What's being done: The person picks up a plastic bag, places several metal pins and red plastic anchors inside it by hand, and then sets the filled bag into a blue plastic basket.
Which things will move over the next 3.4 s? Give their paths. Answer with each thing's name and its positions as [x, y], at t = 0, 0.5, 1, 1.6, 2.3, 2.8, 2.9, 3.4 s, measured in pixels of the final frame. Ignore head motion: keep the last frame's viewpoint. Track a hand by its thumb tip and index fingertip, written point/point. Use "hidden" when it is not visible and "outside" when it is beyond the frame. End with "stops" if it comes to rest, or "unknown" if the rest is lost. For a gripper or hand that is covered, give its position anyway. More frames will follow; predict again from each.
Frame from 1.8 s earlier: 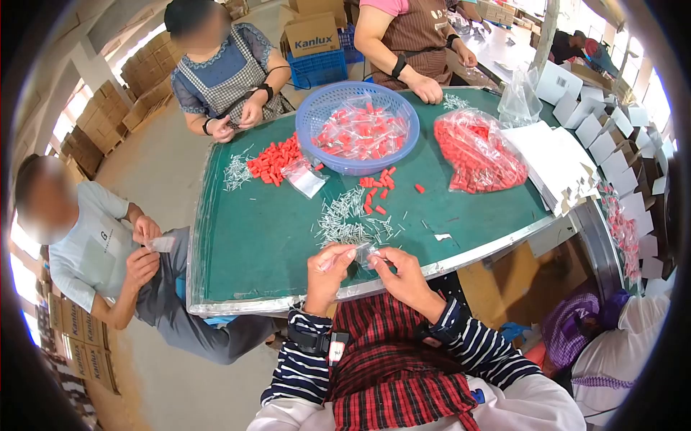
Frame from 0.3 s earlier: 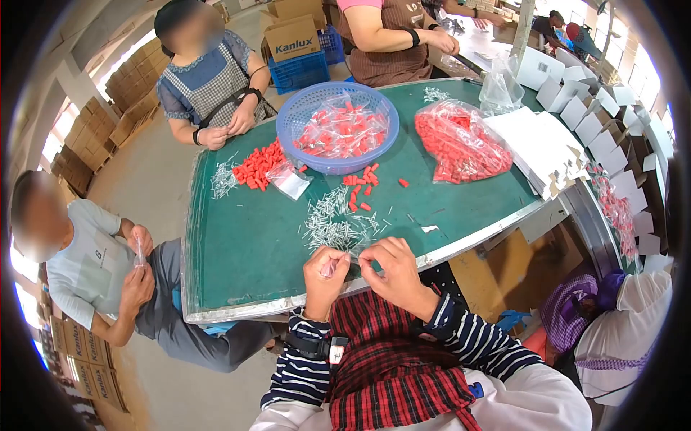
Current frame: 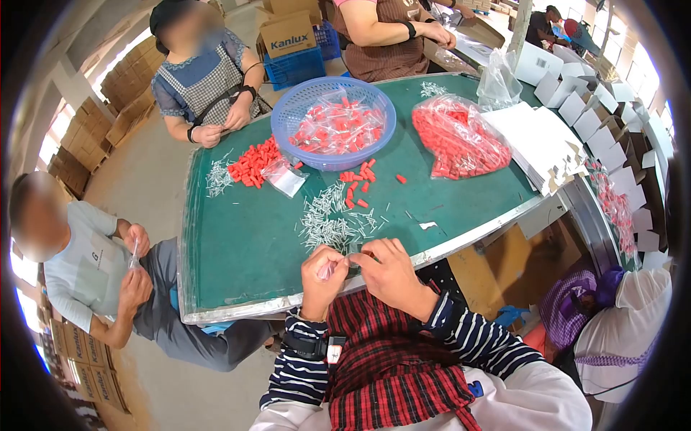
few metal pins: hidden hidden hidden hidden hidden [376, 230] [373, 228] [362, 236]
bunch of pinkish clear plastic bags: [326, 270] [342, 276] [347, 277] [338, 272] stops
left hand: [347, 260]/[343, 263] [360, 268]/[360, 260] [370, 278]/[365, 244] [362, 268]/[352, 245] stops
right hand: [364, 268]/[357, 258] [375, 266]/[371, 259] [385, 275]/[373, 265] [387, 236]/[381, 226] [378, 231]/[376, 220] [382, 235]/[384, 228] [379, 235]/[380, 228] [367, 234]/[365, 232]

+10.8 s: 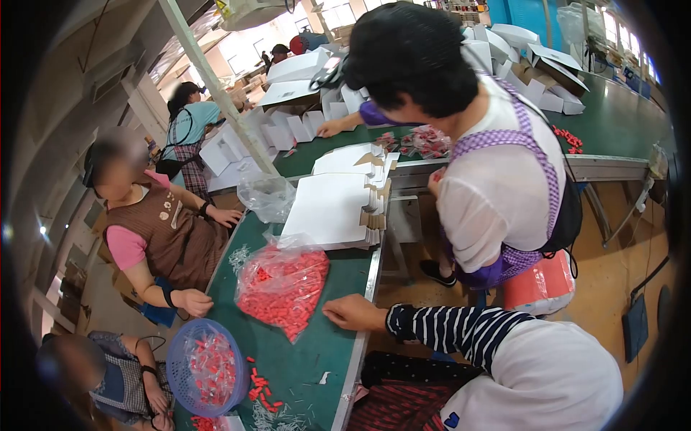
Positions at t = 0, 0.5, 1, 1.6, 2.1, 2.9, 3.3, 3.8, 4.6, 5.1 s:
few red plastic anchors: hidden hidden hidden hidden hidden [269, 406] [267, 404] [264, 402] outside outside

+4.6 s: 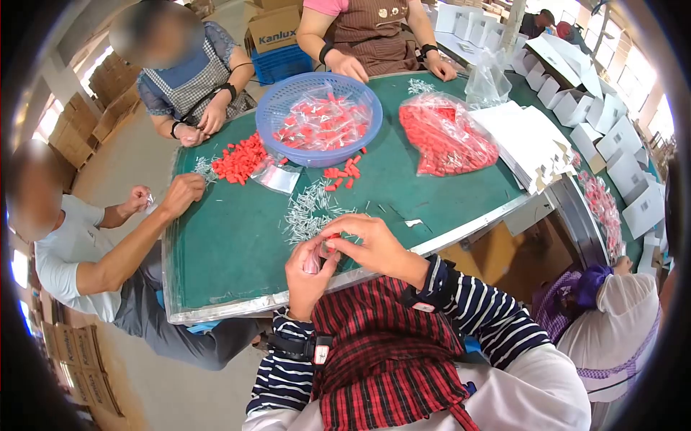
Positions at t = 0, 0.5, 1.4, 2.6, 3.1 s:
few red plastic anchors: [333, 236] [334, 249] [345, 254] hidden hidden
left hand: [335, 256]/[323, 238] [338, 257]/[325, 238] [328, 250]/[326, 248] [321, 247]/[320, 239] [318, 246]/[318, 239]
right hand: [331, 247]/[323, 236] [345, 240]/[339, 227] [349, 246]/[345, 241] [362, 153]/[359, 140] [284, 195]/[289, 176]

